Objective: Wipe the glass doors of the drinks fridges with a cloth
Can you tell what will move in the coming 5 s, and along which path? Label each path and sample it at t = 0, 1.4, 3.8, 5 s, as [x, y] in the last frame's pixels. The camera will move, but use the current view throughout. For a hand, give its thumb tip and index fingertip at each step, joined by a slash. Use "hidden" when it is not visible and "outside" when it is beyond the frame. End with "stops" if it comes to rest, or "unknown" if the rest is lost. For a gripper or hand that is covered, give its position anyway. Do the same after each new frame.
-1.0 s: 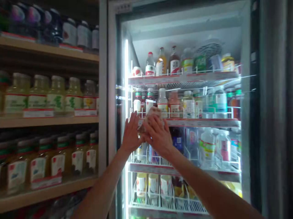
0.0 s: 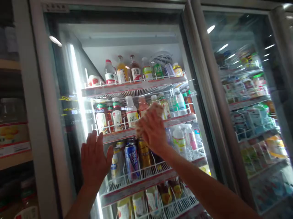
crumpled beige cleaning cloth: [150, 117] [154, 113] hidden [152, 176]
right hand: [146, 131]/[143, 119] [156, 122]/[151, 113] [171, 144]/[168, 132] [178, 148]/[172, 139]

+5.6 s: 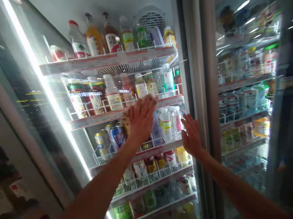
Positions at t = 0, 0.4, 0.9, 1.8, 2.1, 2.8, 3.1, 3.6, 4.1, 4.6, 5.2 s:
crumpled beige cleaning cloth: [138, 112] [166, 107] [180, 121] [143, 164] [125, 147] [58, 155] [79, 158] [77, 138] [118, 148] [145, 134] [147, 113]
left hand: [153, 125]/[158, 112] [177, 124]/[186, 113] [185, 133]/[197, 124] [143, 165]/[153, 161] [131, 155]/[139, 148] [86, 163]/[91, 152] [93, 165]/[100, 157] [99, 150]/[102, 139] [121, 150]/[128, 142] [154, 144]/[160, 135] [117, 136]/[105, 125]
right hand: [183, 131]/[181, 120] [204, 136]/[203, 124] [211, 139]/[208, 127] [170, 147]/[162, 135] [159, 146]/[151, 135] [142, 144]/[131, 136] [142, 144]/[131, 137] [142, 143]/[131, 137] [146, 144]/[136, 135] [165, 139]/[158, 130] [151, 121]/[146, 115]

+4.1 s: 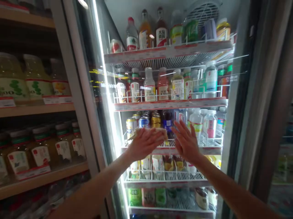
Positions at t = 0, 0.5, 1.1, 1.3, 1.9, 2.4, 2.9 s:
crumpled beige cleaning cloth: [150, 135] [176, 129] [186, 108] [241, 89] [178, 81] [153, 78] [144, 73]
left hand: [152, 138]/[160, 131] [184, 141]/[194, 133] [151, 123]/[146, 111] [151, 125]/[147, 112] [134, 104]/[123, 88] [134, 105]/[123, 89] [130, 105]/[122, 91]
right hand: [177, 138]/[173, 127] [201, 139]/[200, 127] [189, 117]/[185, 110] [220, 95]/[222, 82] [175, 90]/[174, 76] [156, 86]/[153, 74] [152, 79]/[143, 68]

